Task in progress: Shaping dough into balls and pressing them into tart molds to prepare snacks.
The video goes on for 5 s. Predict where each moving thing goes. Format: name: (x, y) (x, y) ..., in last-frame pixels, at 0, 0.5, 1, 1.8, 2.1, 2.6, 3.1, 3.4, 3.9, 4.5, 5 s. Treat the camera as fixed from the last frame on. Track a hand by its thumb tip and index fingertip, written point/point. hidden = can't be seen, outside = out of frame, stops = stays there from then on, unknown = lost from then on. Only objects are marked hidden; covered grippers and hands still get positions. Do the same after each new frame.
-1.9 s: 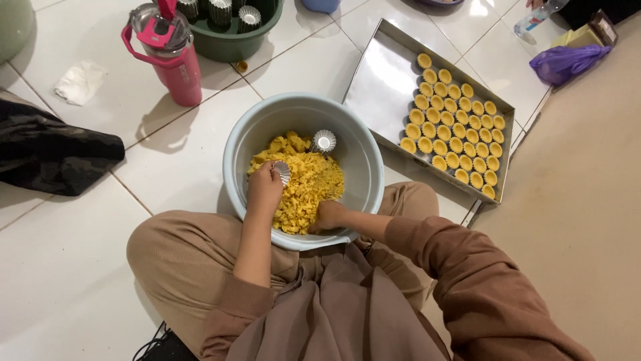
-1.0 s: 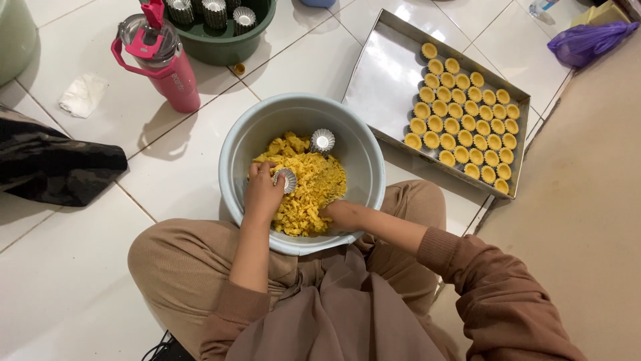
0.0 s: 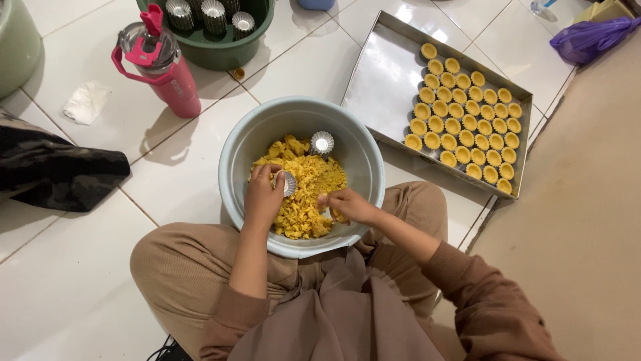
fluted metal tart mold: (286, 185) (277, 185) (277, 185) (277, 185) (283, 183) (283, 180) (294, 181) (300, 181) (305, 185) stops
ball of yellow dough: (335, 212) (307, 208) (306, 211) (304, 216) (334, 199) (336, 199) (303, 189) (300, 181) (307, 183) stops
left hand: (281, 176)/(280, 171) (283, 186)/(298, 178) (293, 182)/(314, 180) (274, 181)/(297, 168) (286, 169)/(275, 156) (278, 178)/(274, 177) (305, 184)/(304, 181) (298, 179)/(295, 171) (309, 188)/(305, 170) (305, 191)/(302, 174) (298, 184)/(301, 176)
right hand: (321, 194)/(326, 212) (314, 187)/(289, 190) (290, 209)/(289, 172) (283, 228)/(284, 195) (346, 168)/(337, 190) (351, 170)/(333, 190) (291, 213)/(304, 160) (327, 167)/(324, 156) (313, 187)/(311, 175) stops

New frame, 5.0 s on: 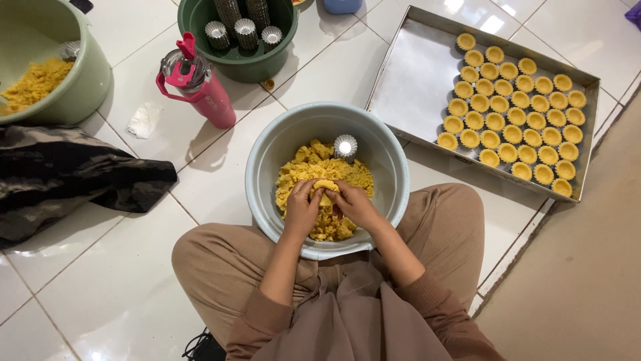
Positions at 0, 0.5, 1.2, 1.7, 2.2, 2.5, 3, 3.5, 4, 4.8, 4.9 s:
left hand: (317, 188)/(321, 180) (325, 188)/(321, 177) (321, 190)/(321, 180) (321, 192)/(322, 179) (322, 191)/(321, 184) (323, 192)/(320, 186) (324, 195)/(321, 185) (329, 194)/(319, 180) (324, 192)/(319, 180) stops
right hand: (334, 192)/(331, 181) (337, 190)/(331, 180) (336, 187)/(329, 181) (332, 186)/(330, 176) (331, 188)/(329, 177) (328, 189)/(329, 176) (331, 188)/(328, 185) (332, 188)/(330, 183) (330, 188)/(334, 196) (331, 188)/(331, 189) (331, 189)/(331, 180)

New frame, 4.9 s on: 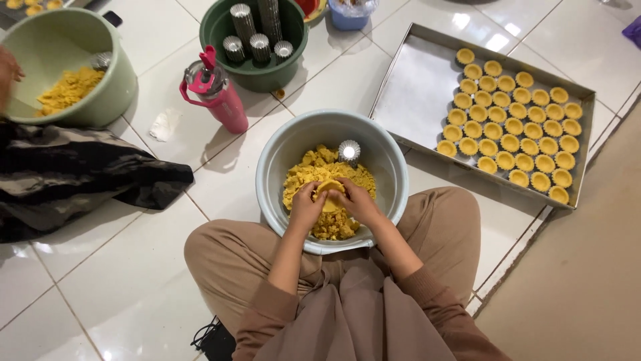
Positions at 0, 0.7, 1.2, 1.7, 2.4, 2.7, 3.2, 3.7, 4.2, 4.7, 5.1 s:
left hand: (324, 192)/(323, 186) (326, 192)/(319, 187) (329, 192)/(320, 186) (324, 196)/(318, 189) (324, 197)/(320, 185) (325, 197)/(315, 180) (327, 196)/(312, 179) (327, 197)/(310, 182) (329, 197)/(310, 179) stops

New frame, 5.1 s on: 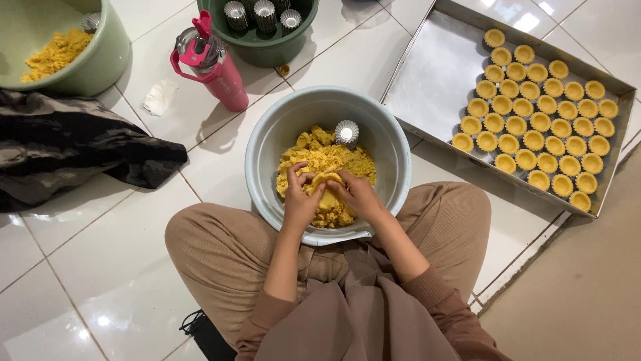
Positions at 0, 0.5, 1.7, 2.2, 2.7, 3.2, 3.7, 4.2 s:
left hand: (322, 184)/(307, 164) (323, 185)/(306, 165) (327, 186)/(307, 164) (329, 186)/(303, 164) (333, 186)/(319, 179) (326, 181)/(319, 177) (327, 177)/(288, 157) (327, 183)/(325, 172)

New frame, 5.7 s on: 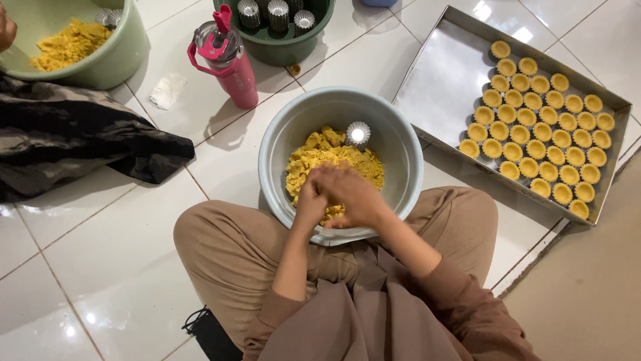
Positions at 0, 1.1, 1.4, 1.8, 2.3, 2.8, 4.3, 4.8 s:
fluted metal tart mold: hidden (330, 179) (328, 180) (323, 179) (322, 178) (335, 194) (343, 184) (341, 182)
ball of yellow dough: hidden (330, 179) (328, 180) (323, 179) (322, 178) (335, 194) (343, 184) (341, 182)
left hand: (331, 181)/(333, 167) (329, 178)/(330, 169) (328, 177)/(326, 169) (334, 176)/(330, 169) (332, 172)/(324, 166) (306, 168)/(337, 178) (316, 165)/(342, 169) (327, 160)/(341, 167)
right hand: (317, 231)/(310, 172) (342, 193)/(339, 136) (339, 207)/(336, 144) (317, 206)/(321, 159) (326, 216)/(323, 157) (378, 197)/(358, 136) (383, 182)/(336, 135) (384, 189)/(356, 128)

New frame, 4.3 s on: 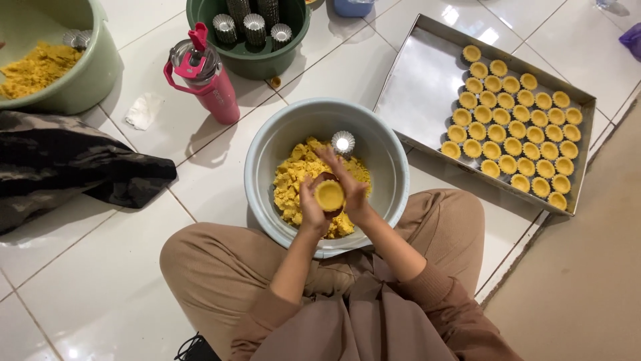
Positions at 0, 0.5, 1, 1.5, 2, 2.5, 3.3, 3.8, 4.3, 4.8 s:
fluted metal tart mold: (329, 196) (326, 194) (327, 194) (328, 193) (315, 193) (317, 195) (320, 195) stops
ball of yellow dough: (329, 196) (326, 194) (327, 194) (328, 193) (315, 193) (317, 195) (320, 196) stops
left hand: (301, 178)/(326, 180) (311, 173)/(326, 179) (312, 176)/(320, 180) (314, 176)/(324, 178) (289, 172)/(318, 177) (298, 171)/(320, 182) (304, 179)/(319, 182) (313, 178)/(320, 182) stops
right hand: (368, 193)/(319, 149) (370, 200)/(338, 141) (357, 194)/(313, 156) (358, 202)/(337, 145) (323, 186)/(325, 177) (320, 190)/(323, 181) (324, 188)/(324, 180) stops

